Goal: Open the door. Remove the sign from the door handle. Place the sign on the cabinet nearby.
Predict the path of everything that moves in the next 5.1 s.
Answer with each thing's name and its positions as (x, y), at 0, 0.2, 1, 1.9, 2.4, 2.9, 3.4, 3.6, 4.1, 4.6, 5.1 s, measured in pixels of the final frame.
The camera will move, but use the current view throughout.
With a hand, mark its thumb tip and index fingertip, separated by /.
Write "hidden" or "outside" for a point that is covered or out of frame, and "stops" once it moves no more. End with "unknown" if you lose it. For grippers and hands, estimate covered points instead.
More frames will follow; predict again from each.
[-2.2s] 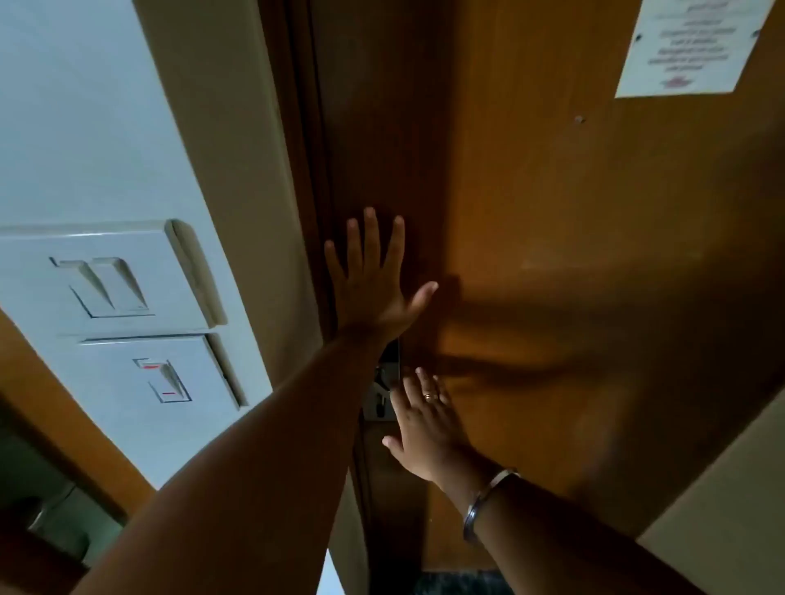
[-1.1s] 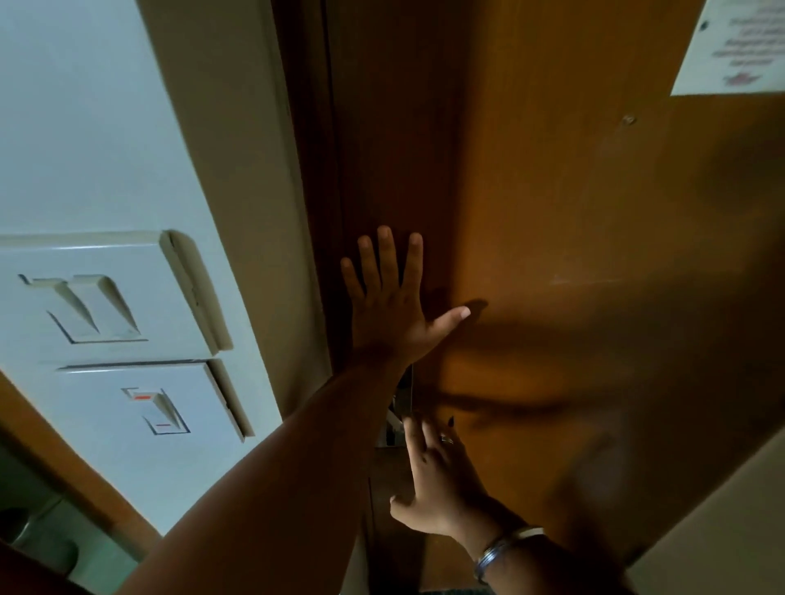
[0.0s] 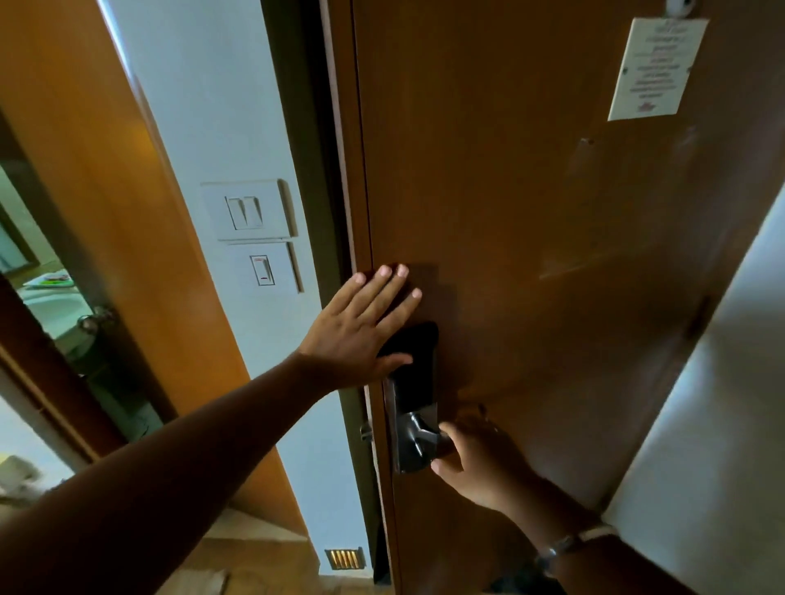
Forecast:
brown wooden door: (540, 282) (547, 302) outside outside outside outside outside (774, 422) stops
white do-not-disturb hanger sign: hidden hidden outside (497, 566) (484, 524) (516, 453) (491, 483) (467, 505) outside outside outside
left hand: (412, 349)/(414, 283) (385, 381)/(382, 312) (566, 506)/(600, 463) outside (537, 564)/(543, 563) (565, 471)/(566, 479) (518, 494)/(535, 501) (509, 518)/(526, 515) outside outside outside
right hand: (432, 456)/(439, 416) (446, 446)/(477, 379) (616, 505)/(783, 428) (623, 502)/(667, 397) (632, 523)/(691, 446) (659, 543)/(739, 480) (575, 474)/(643, 457) (576, 492)/(594, 495) outside unknown

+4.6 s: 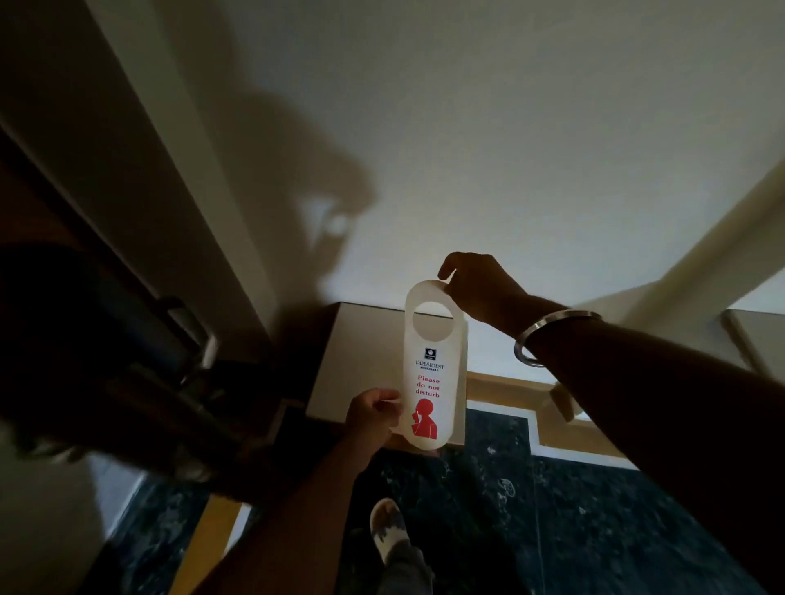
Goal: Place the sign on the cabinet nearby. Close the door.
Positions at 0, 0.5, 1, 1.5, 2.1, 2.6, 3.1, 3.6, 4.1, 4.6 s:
brown wooden door: (86, 294) (86, 294) (86, 294) (86, 294) outside outside outside outside outside outside
white do-not-disturb hanger sign: (432, 366) (425, 366) (416, 382) (416, 382) hidden hidden hidden hidden hidden hidden
left hand: (405, 410)/(399, 400) (405, 387)/(395, 382) (394, 389)/(380, 379) (322, 340)/(296, 297) (111, 224)/outside (1, 271)/outside outside unknown
right hand: (442, 284)/(442, 283) (434, 312)/(437, 310) (417, 338)/(415, 318) (375, 292)/(365, 259) (177, 343)/(158, 285) (61, 451)/(42, 350) outside outside outside outside

